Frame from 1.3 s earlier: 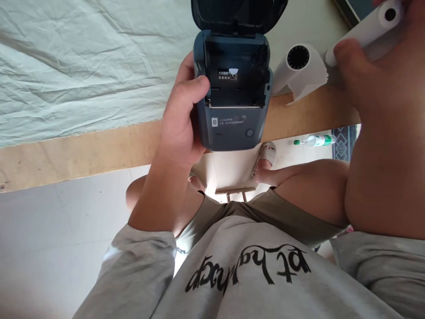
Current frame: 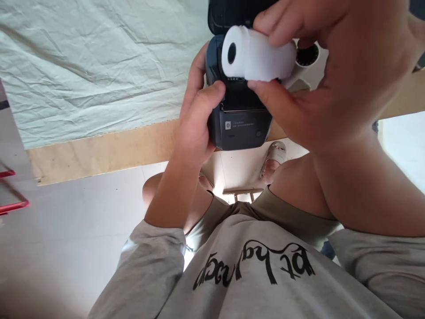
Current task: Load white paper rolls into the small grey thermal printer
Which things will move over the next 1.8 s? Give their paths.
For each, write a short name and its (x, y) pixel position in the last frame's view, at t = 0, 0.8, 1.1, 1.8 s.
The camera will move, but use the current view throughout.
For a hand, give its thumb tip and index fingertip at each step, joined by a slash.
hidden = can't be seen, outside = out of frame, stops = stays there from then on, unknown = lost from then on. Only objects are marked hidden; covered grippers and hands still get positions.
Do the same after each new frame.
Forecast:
small grey thermal printer: (239, 97) (242, 91) (247, 92) (251, 95)
thick white paper roll with narrow core: hidden (245, 93) (251, 98) (250, 130)
left hand: (221, 82)/(227, 47) (236, 99)/(229, 44) (249, 122)/(231, 45) (240, 103)/(241, 57)

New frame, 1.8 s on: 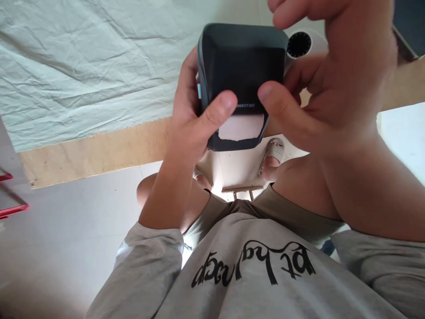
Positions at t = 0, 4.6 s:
thick white paper roll with narrow core: (240, 127) (351, 14)
right hand: (282, 89)/(274, 31) (298, 83)/(317, 15)

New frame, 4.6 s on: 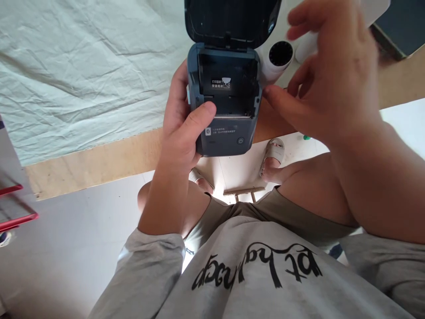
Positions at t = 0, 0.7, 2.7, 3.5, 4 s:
thin white paper roll with wide core: (277, 60) (276, 81) (244, 72) (222, 105) (229, 118)
left hand: (214, 104)/(205, 61) (213, 106)/(204, 65) (197, 105)/(201, 60) (219, 127)/(198, 57) (221, 133)/(201, 56)
right hand: (283, 91)/(295, 27) (269, 105)/(269, 71) (262, 90)/(253, 50) (240, 141)/(235, 121) unknown

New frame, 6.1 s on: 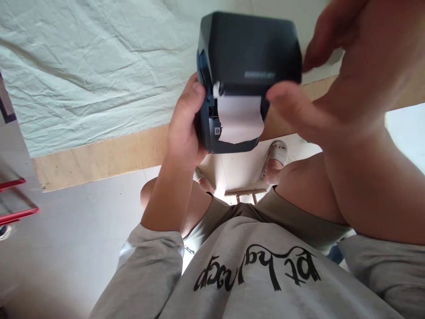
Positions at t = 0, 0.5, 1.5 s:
small grey thermal printer: (239, 89) (243, 99) (237, 94)
thin white paper roll with wide core: (240, 112) (247, 99) (368, 18)
left hand: (200, 77)/(225, 79) (217, 83)/(238, 84) (209, 79)/(213, 57)
right hand: (275, 107)/outside (286, 74)/(273, 67) (327, 47)/(326, 27)

